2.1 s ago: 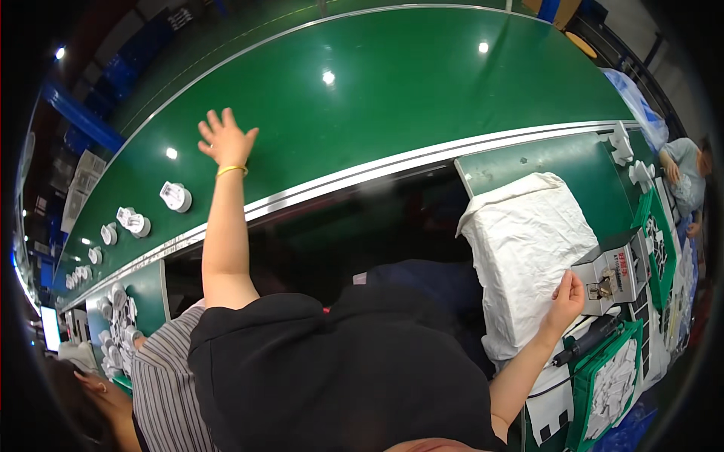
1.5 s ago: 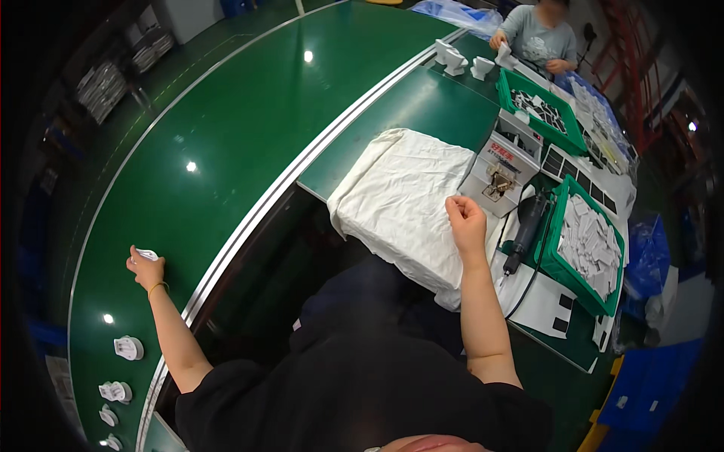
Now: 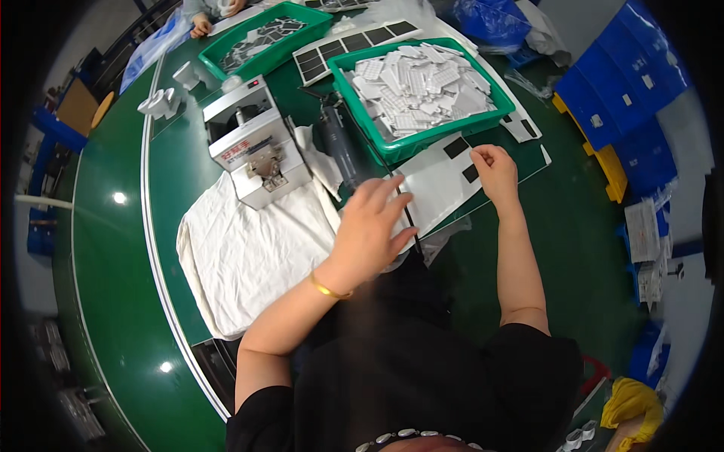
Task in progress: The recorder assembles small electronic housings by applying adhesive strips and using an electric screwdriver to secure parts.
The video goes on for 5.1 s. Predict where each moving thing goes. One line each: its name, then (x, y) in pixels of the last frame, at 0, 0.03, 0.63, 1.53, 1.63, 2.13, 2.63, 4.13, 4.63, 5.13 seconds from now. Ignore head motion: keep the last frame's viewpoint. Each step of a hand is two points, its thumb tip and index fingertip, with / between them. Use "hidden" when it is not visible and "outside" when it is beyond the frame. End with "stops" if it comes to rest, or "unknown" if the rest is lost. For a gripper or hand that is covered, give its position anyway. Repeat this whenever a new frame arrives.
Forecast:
black adhesive strip: (455, 148) (455, 148) (455, 148) (455, 148) (455, 148) (457, 156) (483, 85) (395, 209) (387, 219) (389, 218)
white ribbed plastic cover: hidden hidden hidden hidden hidden hidden hidden (378, 212) (384, 222) (388, 223)
left hand: (407, 228)/(406, 193) (421, 229)/(421, 194) (452, 183)/(449, 141) (451, 189)/(451, 150) (453, 188)/(453, 148) (453, 191)/(448, 140) (453, 195)/(449, 148) (381, 231)/(368, 201) (384, 239)/(372, 206) (386, 242)/(375, 210)
right hand: (472, 155)/(475, 152) (475, 157)/(478, 155) (466, 156)/(463, 143) (462, 157)/(466, 146) (466, 159)/(467, 148) (467, 159)/(466, 154) (481, 114)/(494, 93) (409, 212)/(420, 175) (404, 221)/(414, 188) (404, 221)/(414, 189)

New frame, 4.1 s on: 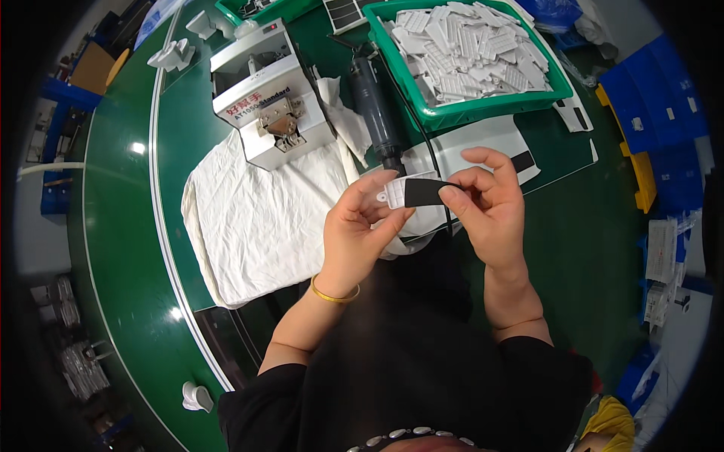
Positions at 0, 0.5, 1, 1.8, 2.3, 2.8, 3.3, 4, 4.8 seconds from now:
white miniature toilet housing: (197, 397) (197, 397) (197, 397) (197, 397) (197, 397) (197, 397) (197, 397) (197, 397) (163, 335)
black adhesive strip: (429, 192) (421, 204) (423, 204) (417, 193) (417, 188) (414, 191) (414, 189) hidden hidden
white ribbed plastic cover: (406, 190) (413, 202) (417, 203) (411, 185) (414, 182) (413, 188) (413, 190) hidden hidden
left hand: (407, 213)/(396, 174) (410, 221)/(400, 181) (412, 225)/(403, 185) (402, 205)/(398, 181) (401, 203)/(394, 181) (399, 206)/(394, 185) (409, 203)/(404, 180) (380, 211)/(371, 177) (171, 335)/(149, 324)
right hand: (444, 195)/(462, 152) (436, 204)/(452, 167) (437, 204)/(453, 168) (437, 200)/(444, 176) (436, 187)/(449, 166) (436, 181)/(457, 173) (434, 187)/(429, 175) outside (443, 160)/(434, 157)

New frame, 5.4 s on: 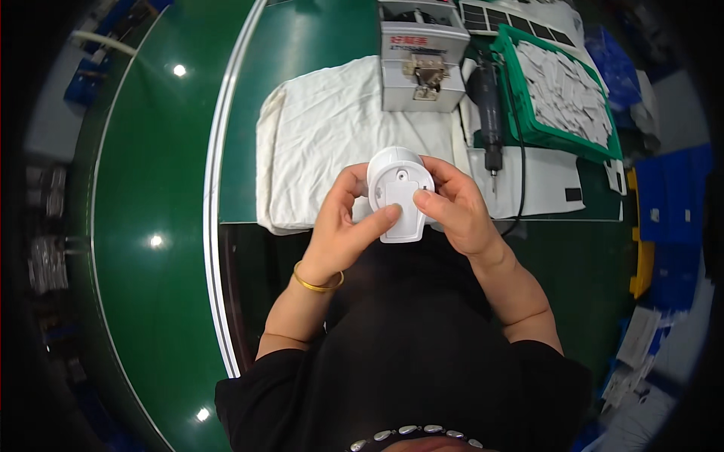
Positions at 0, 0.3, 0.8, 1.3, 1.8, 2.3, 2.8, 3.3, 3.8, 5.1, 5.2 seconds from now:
white miniature toilet housing: (399, 194) (462, 176) (469, 194) (436, 186) (429, 183) (429, 183) (423, 185) (423, 191) (420, 191) (397, 200) (399, 200)
black electric screwdriver: (489, 111) (489, 111) (487, 112) (539, 45) (460, 18) (460, 29) (528, 129) (531, 154) (519, 160) (484, 113) (484, 113)
left hand: (396, 209)/(387, 172) (437, 230)/(411, 159) (453, 242)/(448, 174) (444, 248)/(444, 201) (446, 247)/(451, 203) (448, 248)/(454, 202) (446, 243)/(453, 201) (447, 244)/(454, 204) (451, 242)/(453, 206) (373, 153)/(433, 165) (382, 154)/(442, 169)
right hand: (418, 197)/(402, 162) (451, 194)/(436, 170) (477, 115)/(497, 104) (508, 37)/(521, 17) (432, 6)/outside outside (475, 149)/(497, 81) (462, 168)/(491, 110) (460, 167)/(497, 127) (464, 194)/(444, 138) (467, 221)/(436, 159)

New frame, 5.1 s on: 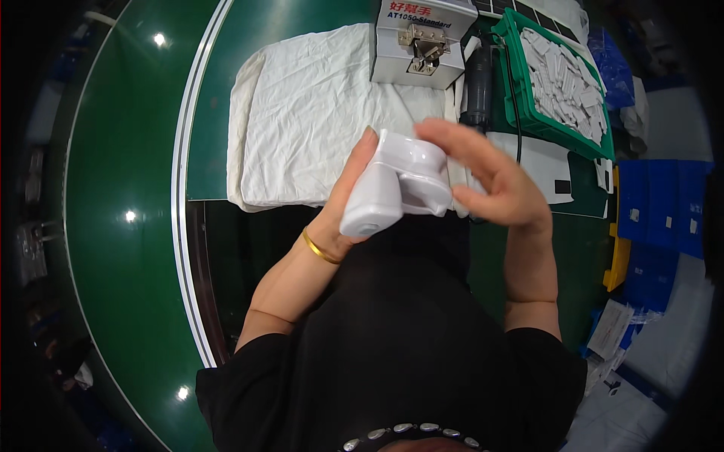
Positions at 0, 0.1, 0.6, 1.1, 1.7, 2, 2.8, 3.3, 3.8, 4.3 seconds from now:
white miniature toilet housing: (396, 183) (400, 184) (398, 115) (363, 140) (355, 100) (280, 70) outside outside outside outside
left hand: (360, 124)/(425, 142) (370, 125)/(435, 147) (380, 146)/(346, 114) (397, 167)/(324, 98) (390, 152)/(320, 57) (339, 103)/(257, 38) (336, 8)/outside (337, 4)/outside (312, 3)/outside (425, 126)/(444, 94)
right hand: (458, 177)/(442, 114) (459, 206)/(431, 137) (438, 132)/(411, 125) (396, 144)/(385, 117) (400, 117)/(392, 95) (392, 126)/(384, 104) (376, 143)/(368, 126) (366, 161)/(360, 146) (358, 156)/(353, 146) (558, 171)/(558, 166)

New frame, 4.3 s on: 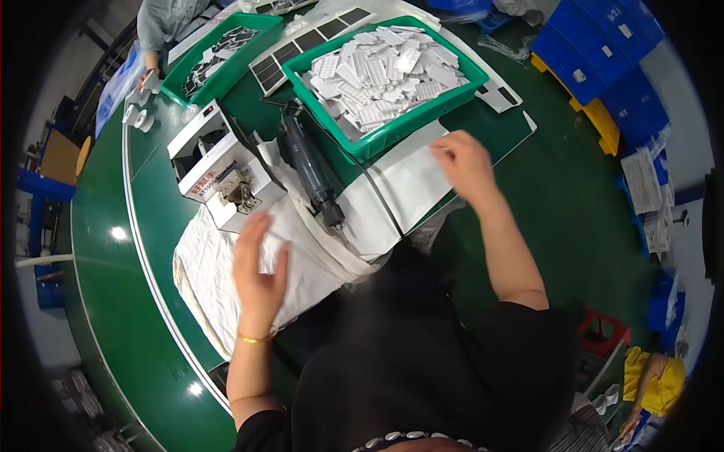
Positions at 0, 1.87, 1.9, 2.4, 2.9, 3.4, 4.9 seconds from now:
black adhesive strip: hidden (422, 36) (414, 50) (364, 153) (358, 238) (355, 239) (340, 229)
white ribbed plastic cover: hidden (386, 97) (380, 113) (358, 199) (362, 225) (366, 231) (342, 220)
left hand: (280, 247)/(267, 221) (377, 188)/(350, 154) (372, 186)/(335, 149) (358, 226)/(333, 200) (361, 251)/(340, 222) (364, 252)/(344, 223) (341, 236)/(331, 223)
right hand: (436, 152)/(434, 146) (398, 92)/(427, 50) (396, 106)/(424, 61) (385, 175)/(387, 144) (379, 230)/(388, 159) (371, 227)/(386, 158) (367, 218)/(371, 183)

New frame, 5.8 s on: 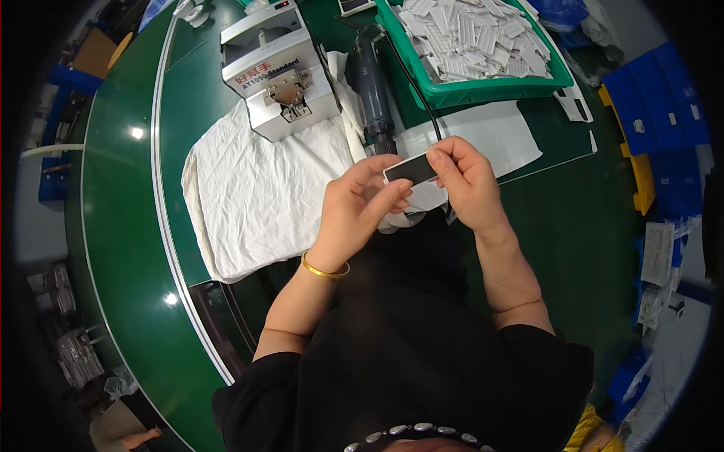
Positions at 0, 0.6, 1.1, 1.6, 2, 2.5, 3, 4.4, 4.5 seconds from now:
black adhesive strip: (412, 171) outside hidden hidden hidden hidden hidden hidden hidden
white ribbed plastic cover: (412, 171) outside hidden hidden hidden hidden hidden hidden hidden
white adhesive backing sheet: (481, 133) (481, 133) (481, 133) (534, 166) (518, 192) hidden hidden hidden hidden
left hand: (403, 183)/(397, 161) (379, 171)/(363, 131) (430, 221)/(434, 178) (467, 219)/(480, 189) (484, 203)/(517, 149) (485, 201)/(517, 160) (487, 204)/(513, 163) (492, 193)/(523, 154) (491, 192)/(523, 152)
right hand: (429, 157)/(423, 159) outside (482, 147)/(521, 117) (531, 165)/(538, 153) (519, 207)/(520, 197) (462, 171)/(462, 164) (448, 196)/(449, 193) (490, 186)/(499, 189) (488, 187)/(501, 189)

